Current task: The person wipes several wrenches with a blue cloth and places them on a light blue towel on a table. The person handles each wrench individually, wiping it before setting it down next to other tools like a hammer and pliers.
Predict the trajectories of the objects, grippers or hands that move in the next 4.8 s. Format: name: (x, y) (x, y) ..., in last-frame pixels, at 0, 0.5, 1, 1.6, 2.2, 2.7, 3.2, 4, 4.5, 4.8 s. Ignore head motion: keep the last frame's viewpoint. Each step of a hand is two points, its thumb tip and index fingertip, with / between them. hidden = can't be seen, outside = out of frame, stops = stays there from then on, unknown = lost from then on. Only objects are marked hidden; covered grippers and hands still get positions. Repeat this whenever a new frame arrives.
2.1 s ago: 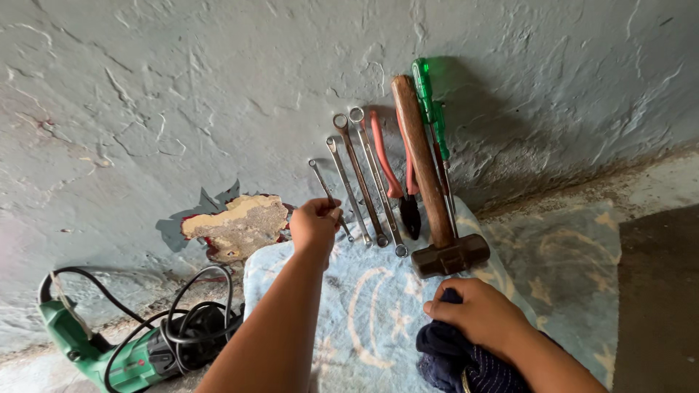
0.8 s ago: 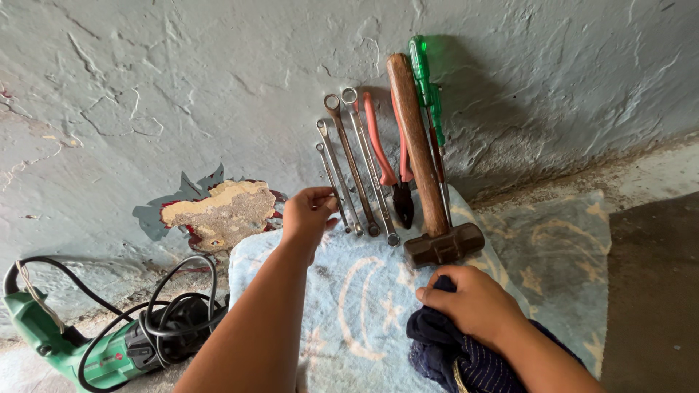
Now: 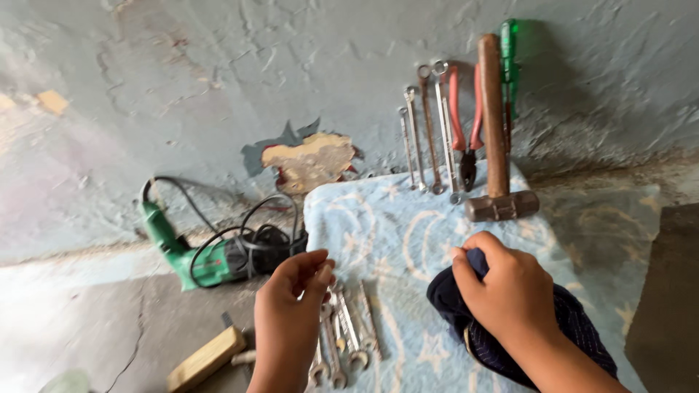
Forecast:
dark blue striped cloth: (508, 327) (467, 379) (473, 374) (447, 370) (466, 359) (503, 376) (482, 350) (443, 362) (435, 371) (439, 392)
large silver open-end wrench: hidden (313, 314) (308, 310) (356, 321) (412, 335) (407, 319) (418, 302) (427, 300) (427, 274) (381, 310)
left hand: (327, 271)/(324, 258) (314, 326)/(298, 306) (315, 324)/(298, 309) (399, 327)/(404, 319) (403, 341)/(413, 321) (374, 318)/(371, 328) (389, 308)/(395, 327) (410, 323)/(422, 322) (401, 337)/(388, 313) (380, 308)/(386, 315)
right hand: (455, 255)/(469, 257) (419, 317)/(437, 304) (431, 302)/(446, 300) (381, 320)/(397, 306) (426, 293)/(424, 281) (447, 314)/(432, 305) (468, 278)/(451, 270) (437, 280)/(449, 264) (410, 303)/(434, 260) (385, 349)/(395, 275)

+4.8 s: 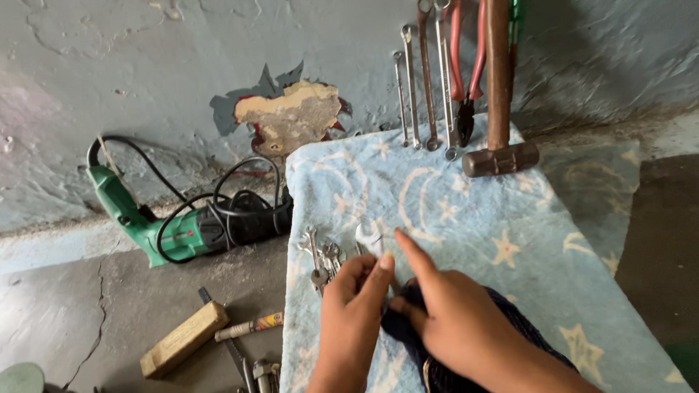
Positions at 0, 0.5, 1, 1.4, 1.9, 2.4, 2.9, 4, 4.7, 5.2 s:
dark blue striped cloth: (453, 344) (445, 327) (453, 345) (446, 326) (455, 329) (499, 269) (490, 268) (480, 242) (484, 241) (485, 237)
large silver open-end wrench: (384, 267) (362, 275) (368, 271) (367, 263) (330, 265) (352, 254) (361, 180) (371, 128) (373, 127) (390, 110)
left hand: (384, 265)/(389, 272) (353, 268)/(358, 278) (361, 265)/(358, 266) (352, 258)/(357, 261) (352, 263)/(339, 253) (364, 272)/(350, 256) (364, 189)/(363, 184) (380, 133)/(373, 144) (388, 134)/(361, 121) (396, 115)/(387, 119)
right hand: (392, 307)/(397, 229) (410, 263)/(417, 215) (409, 302)/(392, 242) (425, 263)/(419, 240) (416, 263)/(420, 255) (508, 200)/(509, 194) (499, 209)/(502, 201) (490, 214)/(496, 197) (489, 214)/(495, 197) (488, 218)/(491, 202)

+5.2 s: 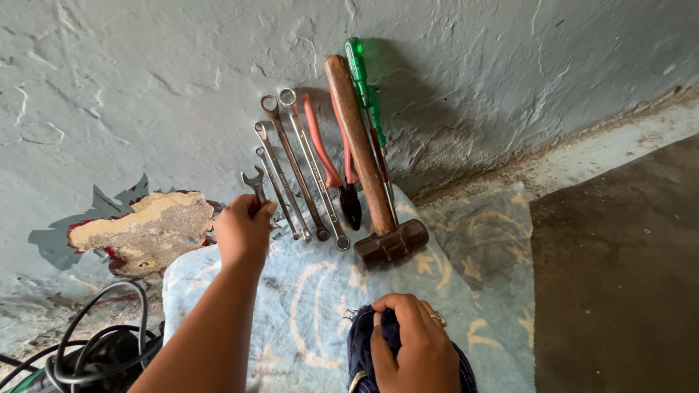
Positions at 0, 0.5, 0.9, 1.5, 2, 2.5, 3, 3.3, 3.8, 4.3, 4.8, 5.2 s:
dark blue striped cloth: (380, 351) (379, 351) (376, 345) (378, 352) (384, 377) (384, 378) (380, 384) outside outside outside outside outside
large silver open-end wrench: (263, 202) (267, 204) (261, 204) (267, 201) (287, 224) (287, 227) (284, 225) (280, 221) (250, 238) (249, 241) (225, 214) (257, 199)
left hand: (274, 204)/(265, 208) (271, 205)/(268, 206) (265, 205)/(267, 205) (266, 212)/(262, 209) (253, 241)/(246, 239) (279, 231)/(277, 217) (279, 224)/(273, 223) (256, 226)/(253, 224) (235, 263)/(220, 269) (246, 246)/(225, 253) (237, 225)/(228, 225) (266, 208)/(257, 203)

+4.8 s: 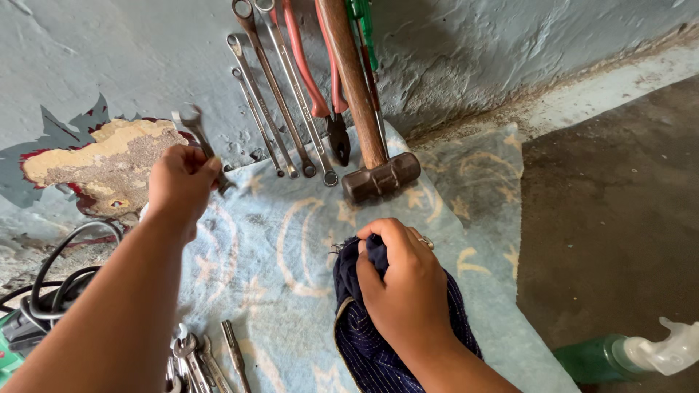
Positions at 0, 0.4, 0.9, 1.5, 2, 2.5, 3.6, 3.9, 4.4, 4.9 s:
dark blue striped cloth: (377, 322) (375, 316) (377, 311) (374, 315) (371, 319) (384, 339) (382, 332) (372, 343) (359, 390) (367, 379)
large silver open-end wrench: (205, 148) (240, 133) (247, 135) (244, 136) (238, 141) stops
dark rusty open-end wrench: hidden hidden hidden hidden hidden outside outside (202, 374) (272, 328) (242, 312)
left hand: (219, 162)/(210, 162) (250, 145)/(240, 139) (255, 147)/(246, 142) (256, 149)/(244, 141) (238, 161)/(223, 162) (225, 308)/(206, 294) (137, 360)/(146, 365) (152, 340)/(165, 340) (274, 312)/(279, 310) (176, 303)/(187, 302)
right hand: (363, 252)/(367, 235) (363, 254)/(368, 238) (362, 252)/(368, 238) (361, 253)/(366, 237) (360, 252)/(365, 235) (357, 249)/(362, 235) (358, 246)/(364, 235) (353, 250)/(361, 238) (265, 353)/(259, 275) (277, 341)/(281, 316)

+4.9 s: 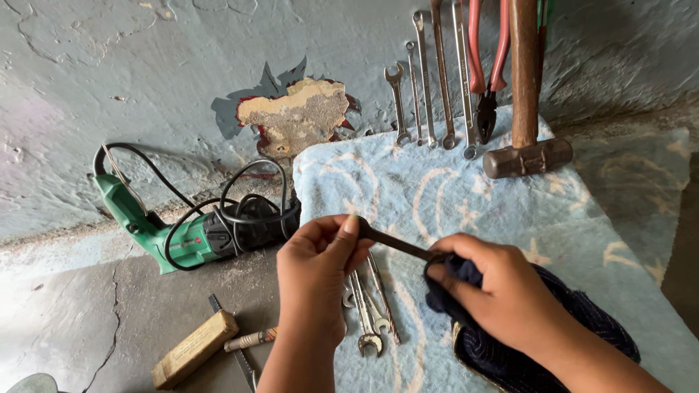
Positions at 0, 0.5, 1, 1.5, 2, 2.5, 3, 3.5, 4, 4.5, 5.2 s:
dark blue striped cloth: (513, 327) (509, 331) (511, 335) (508, 330) (527, 333) (542, 358) (548, 376) (504, 373) (487, 344) (466, 308) (461, 309)
dark rusty open-end wrench: (399, 245) (418, 252) (421, 262) stops
short silver open-end wrench: (362, 309) (362, 309) (396, 241) (408, 232) (386, 243) (377, 249) (338, 260) (276, 269) (305, 236) (323, 220) (331, 218)
left hand: (351, 223)/(355, 226) (355, 277)/(332, 262) (405, 249)/(398, 245) (416, 234)/(418, 243) (384, 234)/(388, 244) (396, 242)/(375, 222) (383, 226)/(358, 199) (364, 249)/(355, 225) (367, 251)/(362, 229) (374, 239)/(371, 218) (392, 240)/(384, 211)
right hand: (429, 274)/(430, 256) (436, 256)/(452, 252) (425, 274)/(438, 241) (434, 280)/(447, 277) (454, 256)/(462, 244) (469, 261)/(473, 252) (465, 262)/(472, 255) (475, 259)/(480, 251) (482, 269)/(487, 259) (473, 265)/(485, 254) (480, 267)/(481, 251)

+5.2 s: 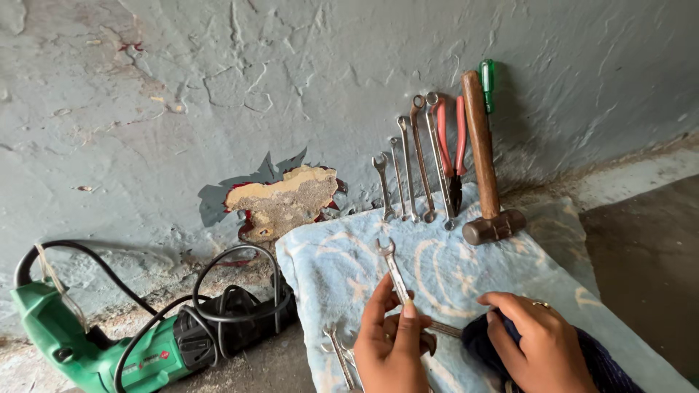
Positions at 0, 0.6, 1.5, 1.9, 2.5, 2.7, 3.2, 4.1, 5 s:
dark blue striped cloth: (524, 355) (495, 343) stops
short silver open-end wrench: (401, 287) (400, 290) (368, 220) (358, 225) (341, 188) (342, 175) (368, 173) (371, 178) (371, 178)
left hand: (410, 303)/(390, 275) (403, 317)/(390, 284) (367, 317)/(362, 302) (359, 312)/(357, 302) (352, 316)/(346, 305) stops
right hand: (491, 316)/(489, 301) (457, 292)/(457, 270) (365, 199)/(369, 196) (359, 200)/(362, 196) (346, 164)/(346, 157) (345, 147)/(346, 141) (371, 148)/(373, 143) (377, 144)/(373, 142) (382, 162)/(378, 144)

